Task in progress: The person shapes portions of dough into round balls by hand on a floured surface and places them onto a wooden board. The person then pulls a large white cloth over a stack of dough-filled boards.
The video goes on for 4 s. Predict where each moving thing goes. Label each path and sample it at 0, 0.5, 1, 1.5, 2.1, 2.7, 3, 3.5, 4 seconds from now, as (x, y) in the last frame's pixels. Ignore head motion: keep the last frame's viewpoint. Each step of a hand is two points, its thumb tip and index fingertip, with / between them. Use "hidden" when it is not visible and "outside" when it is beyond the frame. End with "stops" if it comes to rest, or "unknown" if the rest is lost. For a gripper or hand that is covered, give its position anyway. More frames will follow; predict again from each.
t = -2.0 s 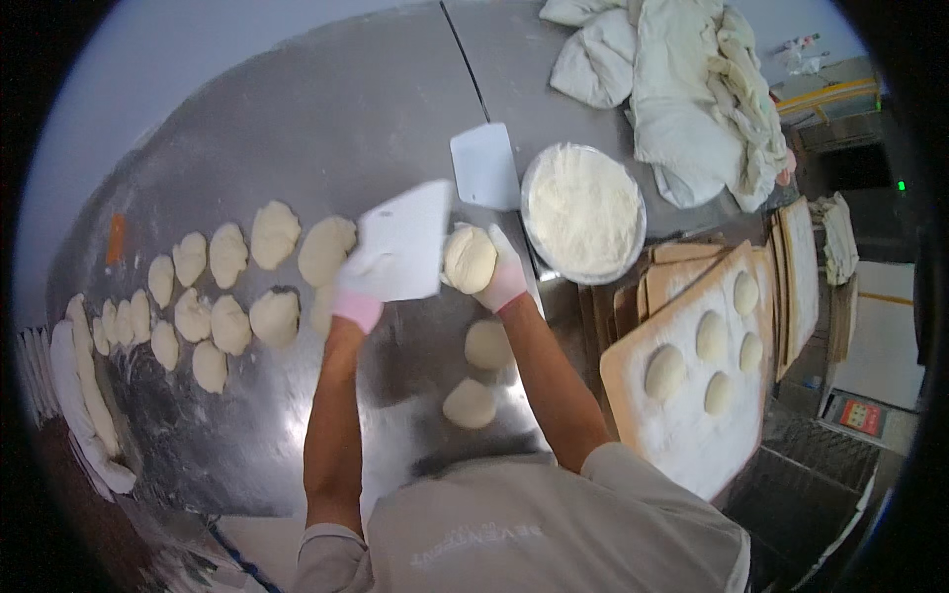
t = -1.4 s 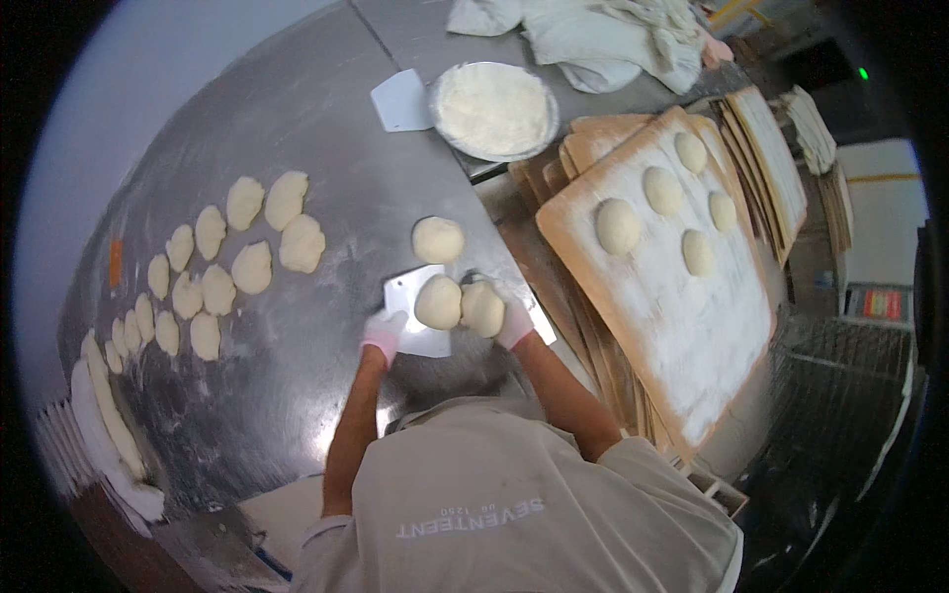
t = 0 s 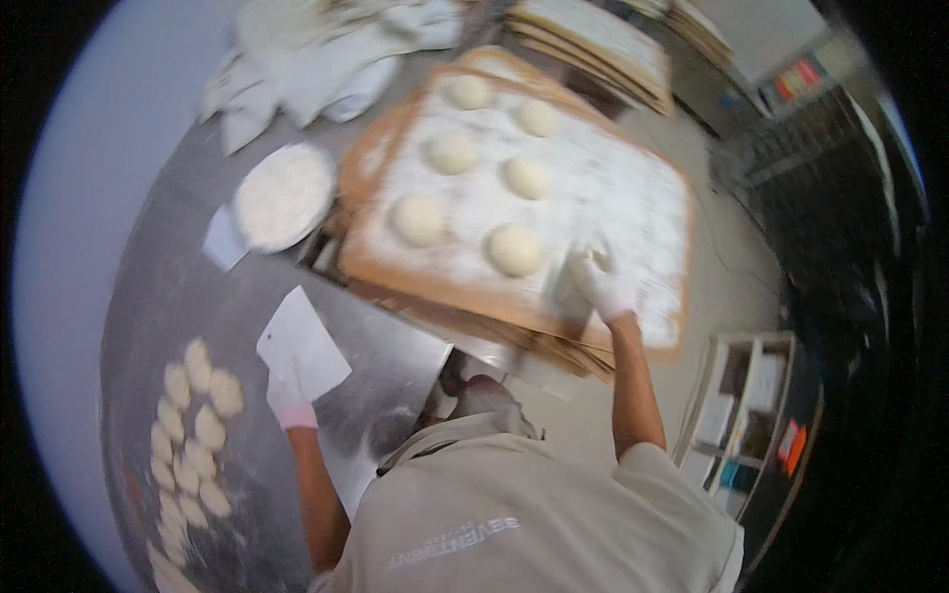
large white dough scraper: (304, 344) (287, 336) (279, 355) (318, 382) (257, 458) (228, 447) (171, 386) (224, 365) (210, 476)
round dough ball: hidden (306, 328) (440, 314) (580, 196) (584, 211) stops
dough portion: (225, 393) (225, 393) (225, 393) (225, 393) (225, 393) (309, 376) (348, 399) stops
dough portion: (197, 365) (197, 365) (197, 365) (197, 365) (197, 365) (197, 365) (197, 365) (250, 332) (285, 347)
left hand: (269, 358)/(270, 347) (259, 357)/(258, 346) (241, 371)/(241, 362) (293, 407)/(292, 396) (249, 475)/(248, 469) (226, 465)/(230, 459) (164, 408)/(164, 406) (220, 400)/(222, 394) (208, 493)/(212, 492)
right hand: (559, 267)/(563, 259) (310, 325)/(317, 298) (442, 277)/(405, 283) (549, 195)/(553, 185) (239, 372)/(236, 345) (279, 396)/(275, 396) (269, 366)/(267, 350) (265, 348)/(255, 325) (212, 421)/(199, 397)

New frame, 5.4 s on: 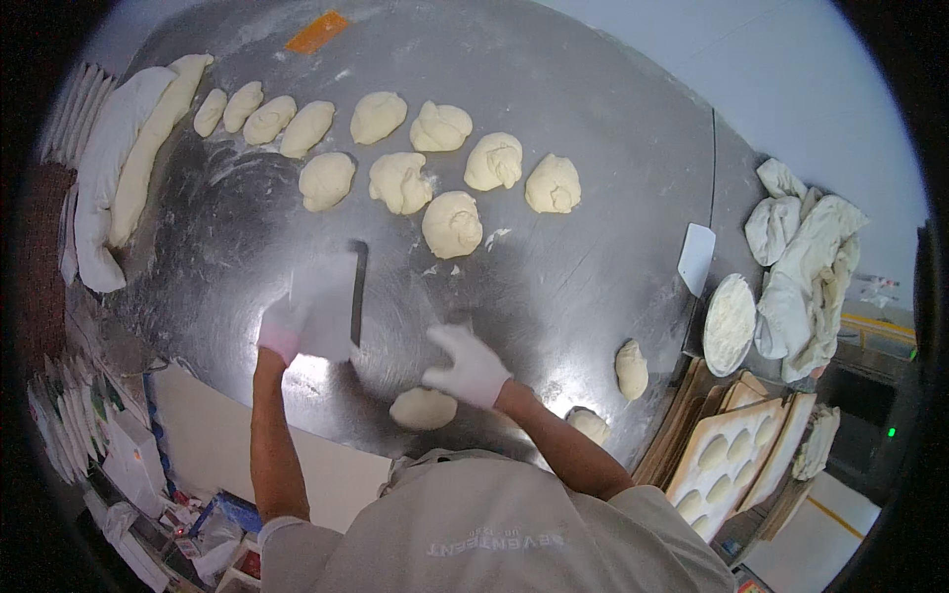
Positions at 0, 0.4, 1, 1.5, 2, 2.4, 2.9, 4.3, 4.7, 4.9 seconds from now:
large white dough scraper: (326, 304) (514, 281) (520, 170) (470, 146) (556, 248) (336, 189) (293, 206) (341, 96) (431, 168) (257, 196)
dough portion: (452, 225) (553, 242) (547, 348) stops
dough portion: (553, 184) (553, 184) (557, 184) (625, 309) stops
dough portion: (494, 162) (494, 162) (500, 161) (506, 160) (583, 267) (462, 351) stops
dough portion: (400, 181) (400, 181) (400, 181) (400, 181) (400, 181) (400, 181) (525, 270) (532, 281) stops
dough portion: (326, 181) (326, 181) (326, 181) (326, 181) (326, 181) (328, 180) (331, 179) (371, 344) stops
dough portion: (440, 127) (440, 127) (440, 127) (440, 127) (440, 127) (440, 127) (440, 127) (586, 251) stops
dough portion: (378, 117) (378, 117) (378, 117) (378, 117) (378, 117) (378, 117) (378, 117) (379, 115) (456, 184) (424, 298)
left hand: (303, 308)/(304, 304) (489, 288)/(492, 281) (506, 152)/(495, 155) (458, 162)/(454, 156) (497, 240)/(496, 238) (303, 174)/(303, 175) (276, 228)/(279, 221) (328, 125)/(325, 128) (392, 166)/(386, 169) (241, 198)/(246, 210)
right hand: (422, 356)/(423, 325) (512, 245)/(519, 230) (574, 254)/(588, 236) (618, 301)/(635, 280) (559, 250)/(574, 236) (462, 317)/(465, 286) (505, 282)/(516, 250) (566, 245)/(583, 217) (453, 195)/(477, 175) (432, 273)/(438, 232)

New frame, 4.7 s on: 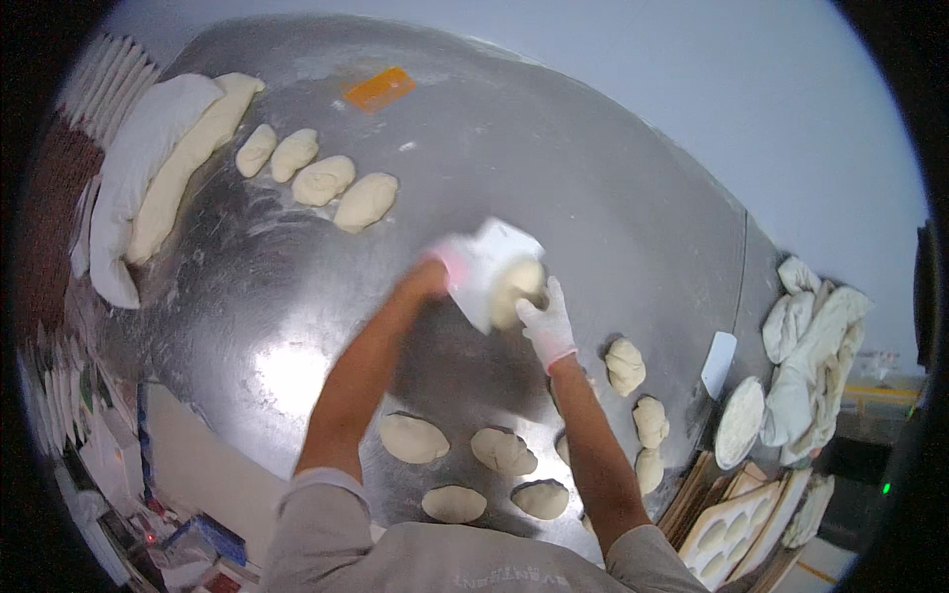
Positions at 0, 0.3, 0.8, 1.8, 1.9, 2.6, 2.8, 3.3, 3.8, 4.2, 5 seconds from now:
large white dough scraper: (492, 270) (306, 267) (461, 278) (255, 434) (245, 422) (377, 207) (317, 240) (277, 148) (220, 143) (319, 240) (246, 283)
dough portion: (516, 291) (474, 400) stops
dough portion: (366, 202) (366, 202) (497, 256) (510, 345) (508, 338) (526, 349) stops
dough portion: (323, 179) (323, 179) (323, 179) (323, 179) (323, 179) (396, 164) (397, 264) (317, 430) stops
dough portion: (294, 154) (294, 154) (294, 154) (294, 154) (294, 154) (294, 154) (294, 154) (292, 150) (360, 356) stops
dough portion: (257, 150) (257, 150) (257, 150) (257, 150) (257, 150) (257, 150) (257, 150) (257, 150) (257, 150) (355, 267) (531, 569)
left hand: (454, 262)/(445, 261) (289, 268)/(292, 279) (424, 285)/(425, 277) (218, 435)/(220, 425) (209, 422)/(212, 414) (328, 204)/(336, 204) (278, 221)/(290, 223) (269, 136)/(273, 141) (211, 139)/(217, 145) (263, 223)/(273, 221) (231, 385)/(225, 357)
right hand: (515, 304)/(537, 283) (484, 377)/(492, 336) (481, 220)/(497, 212) (487, 343)/(507, 316) (476, 342)/(497, 314) (389, 183)/(420, 168) (376, 263)/(395, 252) (358, 238)/(385, 223) (346, 310)/(369, 292) (333, 240)/(355, 230) (538, 551)/(542, 540)

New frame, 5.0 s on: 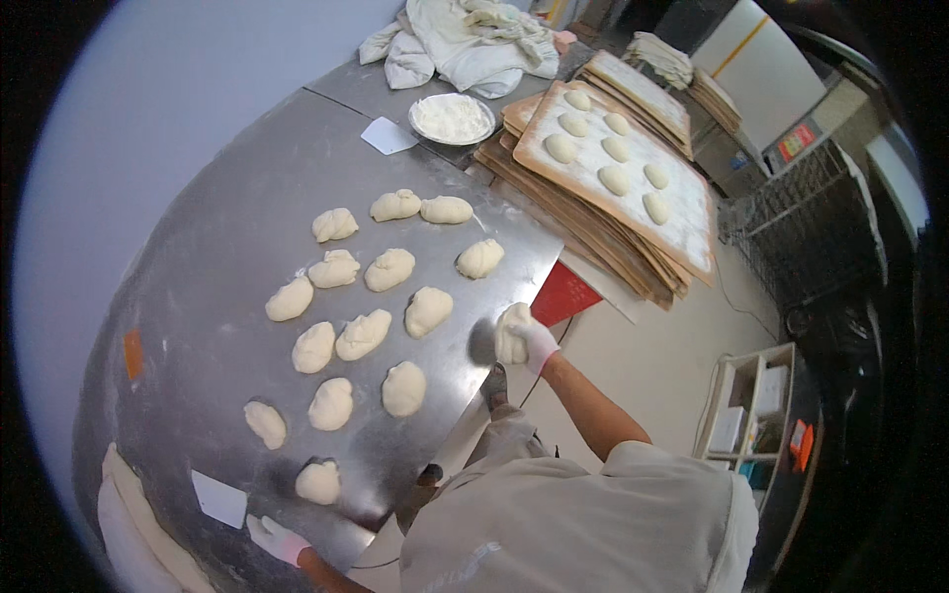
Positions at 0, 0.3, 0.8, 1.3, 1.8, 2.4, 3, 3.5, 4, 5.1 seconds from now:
dough portion: (479, 258) (479, 258) (479, 258) (479, 258) (479, 258) (505, 256) (499, 290) (502, 290) (507, 287) (496, 273)
dough portion: (512, 334) (536, 243) (504, 221) stops
left hand: (242, 515)/(231, 514) (356, 442)/(337, 438) (448, 355)/(431, 344) (492, 374)/(477, 376) (480, 358)/(466, 358) (476, 363)/(467, 358) (486, 295)/(471, 291) (497, 300)/(478, 296) (498, 300)/(482, 293) (480, 299)/(469, 294)
right hand: (491, 324)/(485, 319) (525, 238)/(520, 230) (493, 204)/(492, 181) (437, 137)/(436, 123) (443, 182)/(433, 172) (492, 259)/(485, 252) (492, 300)/(483, 287) (494, 310)/(473, 286) (487, 299)/(469, 284) (480, 290)/(462, 273)

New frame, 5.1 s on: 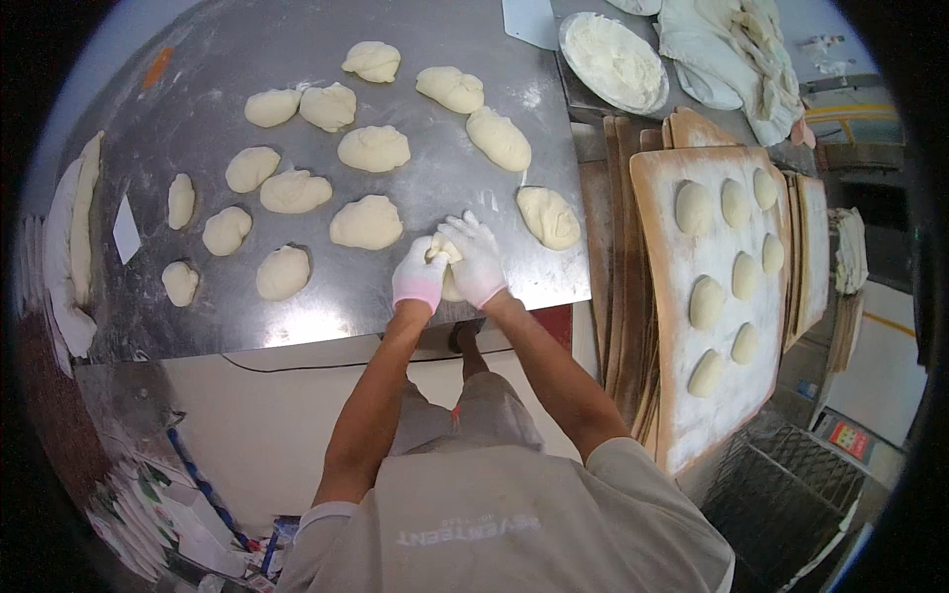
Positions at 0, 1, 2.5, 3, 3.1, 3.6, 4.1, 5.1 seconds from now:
dough portion: (446, 261) (469, 260) (480, 262) (480, 262) (471, 266) (533, 286) (733, 441) (771, 332)
left hand: (424, 264)/(422, 247) (442, 265)/(443, 252) (403, 286)/(398, 269) (406, 251)/(403, 228) (411, 255)/(406, 230) (494, 260)/(499, 240) (575, 282)/(570, 265) (485, 264)/(479, 245)
right hand: (433, 255)/(434, 220) (443, 269)/(442, 230) (489, 283)/(485, 256) (491, 253)/(489, 228) (468, 252)/(465, 229) (495, 251)/(475, 240) (747, 428)/(746, 411) (544, 209)/(561, 181)

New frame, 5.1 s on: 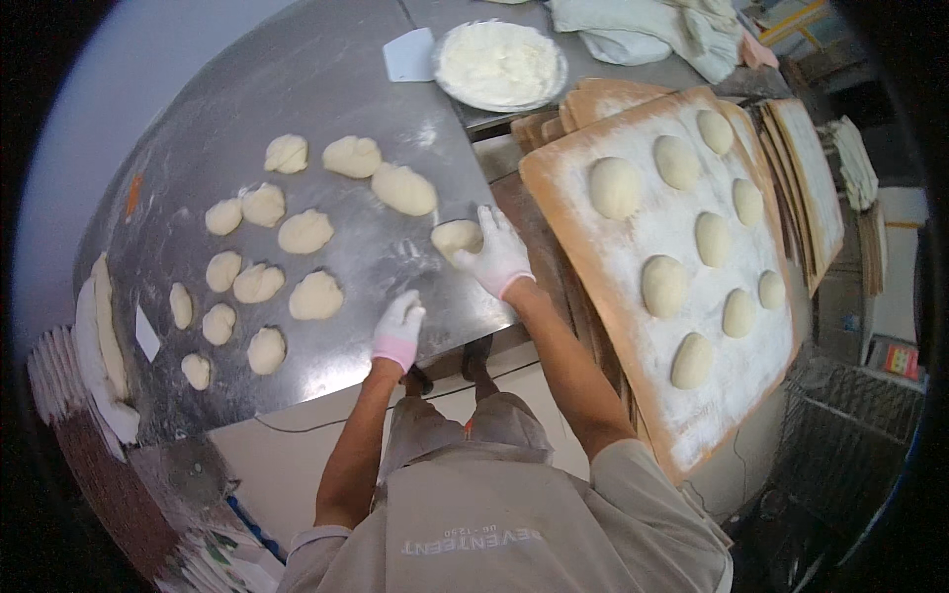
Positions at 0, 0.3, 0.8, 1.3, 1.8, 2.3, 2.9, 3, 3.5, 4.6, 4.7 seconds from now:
dough portion: (458, 240) (448, 250) (460, 277) (472, 238) (416, 307) (398, 303) (381, 280) (385, 282) (399, 279) (427, 285) (444, 294)
left hand: (404, 312)/(402, 295) (363, 334)/(365, 321) (366, 312)/(365, 297) (369, 296)/(364, 278) (388, 322)/(393, 298) (374, 315)/(361, 285) (357, 290)/(356, 270) (364, 292)/(363, 277) (375, 291)/(371, 273) (400, 293)/(399, 286) (413, 297)/(413, 287)
right hand: (449, 245)/(461, 211) (420, 252)/(424, 238) (450, 268)/(446, 258) (460, 243)/(456, 217) (400, 296)/(402, 269) (382, 306)/(377, 274) (371, 280)/(368, 250) (370, 283)/(367, 256) (372, 285)/(366, 254) (406, 280)/(403, 257) (404, 295)/(398, 268)

